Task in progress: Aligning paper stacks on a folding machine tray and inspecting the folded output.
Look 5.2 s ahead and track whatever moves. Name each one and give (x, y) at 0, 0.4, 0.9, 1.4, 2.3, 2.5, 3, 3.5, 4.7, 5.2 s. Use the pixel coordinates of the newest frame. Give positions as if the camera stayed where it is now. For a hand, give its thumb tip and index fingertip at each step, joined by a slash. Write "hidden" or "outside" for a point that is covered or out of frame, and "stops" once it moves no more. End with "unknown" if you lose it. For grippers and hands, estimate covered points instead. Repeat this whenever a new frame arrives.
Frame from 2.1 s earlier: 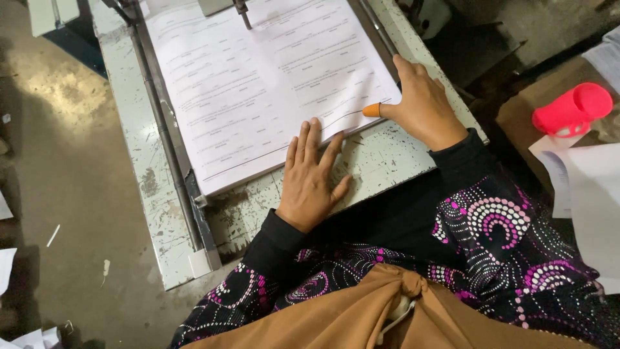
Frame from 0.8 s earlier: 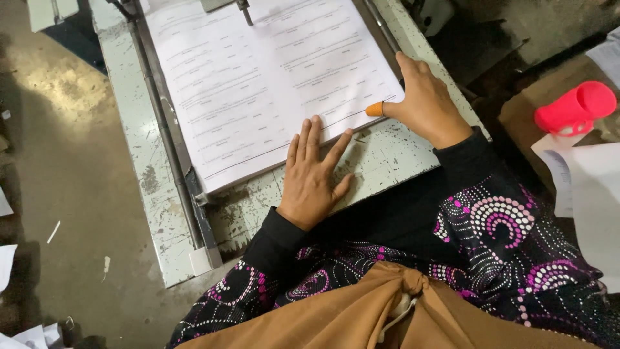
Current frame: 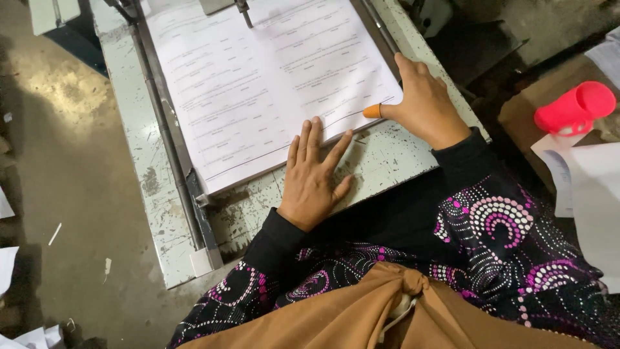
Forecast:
right hand: (365, 113)/(399, 53) (366, 113)/(399, 53) (365, 112)/(398, 53) (369, 111)/(399, 53) (367, 113)/(398, 53) (365, 112)/(399, 53) (363, 113)/(400, 53) (359, 154)/(355, 128) (358, 156)/(351, 132) (358, 157)/(349, 133)

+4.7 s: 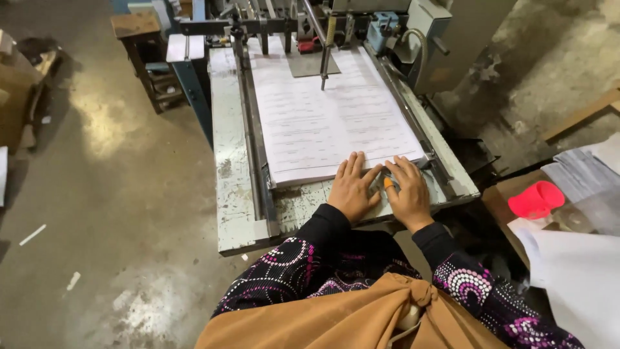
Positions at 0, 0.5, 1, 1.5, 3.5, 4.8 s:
left hand: (380, 196)/(381, 167) (379, 196)/(381, 167) (377, 196)/(379, 167) (377, 193)/(380, 163) (95, 71)/(115, 69) outside
right hand: (389, 182)/(387, 164) (390, 182)/(386, 163) (388, 182)/(385, 163) (390, 171)/(381, 162) (372, 188)/(393, 188) (359, 189)/(375, 205)

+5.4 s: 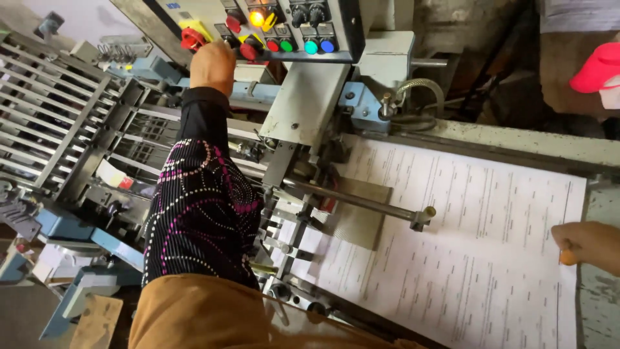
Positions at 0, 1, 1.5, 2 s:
left hand: (218, 65)/(221, 61) outside outside outside

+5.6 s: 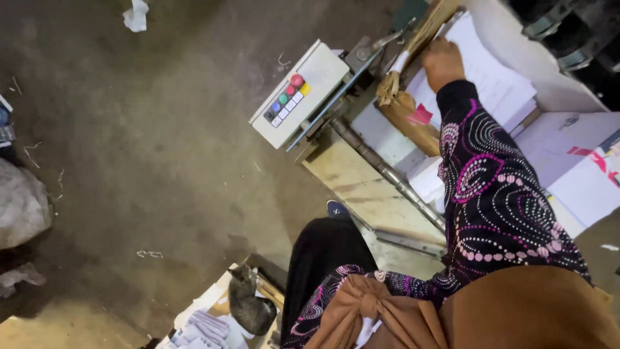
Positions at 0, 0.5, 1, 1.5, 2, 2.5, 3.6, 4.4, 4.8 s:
folded printed paper sheet: (481, 73) (468, 89) (560, 147) outside (509, 341) (495, 340) outside outside outside
right hand: (435, 64)/(429, 60) (457, 64)/(451, 64) outside outside outside outside outside outside outside

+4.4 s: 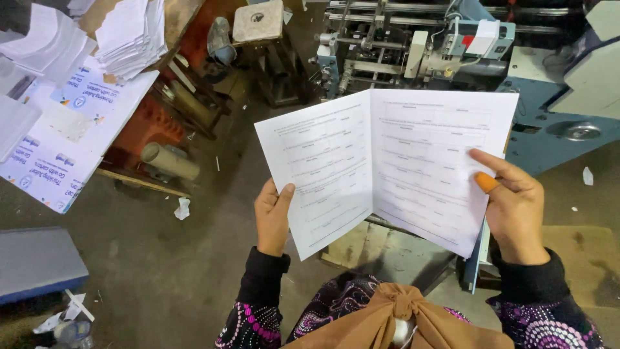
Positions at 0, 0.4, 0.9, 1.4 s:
folded printed paper sheet: (374, 163) (376, 162) (385, 144) (396, 151)
left hand: (292, 185)/(294, 171) (291, 181)/(292, 169) (300, 164)/(300, 153) (354, 165)/(357, 156)
right hand: (477, 178)/(476, 154) (485, 175)/(485, 151) (498, 160)/(501, 138) (450, 177)/(458, 148)

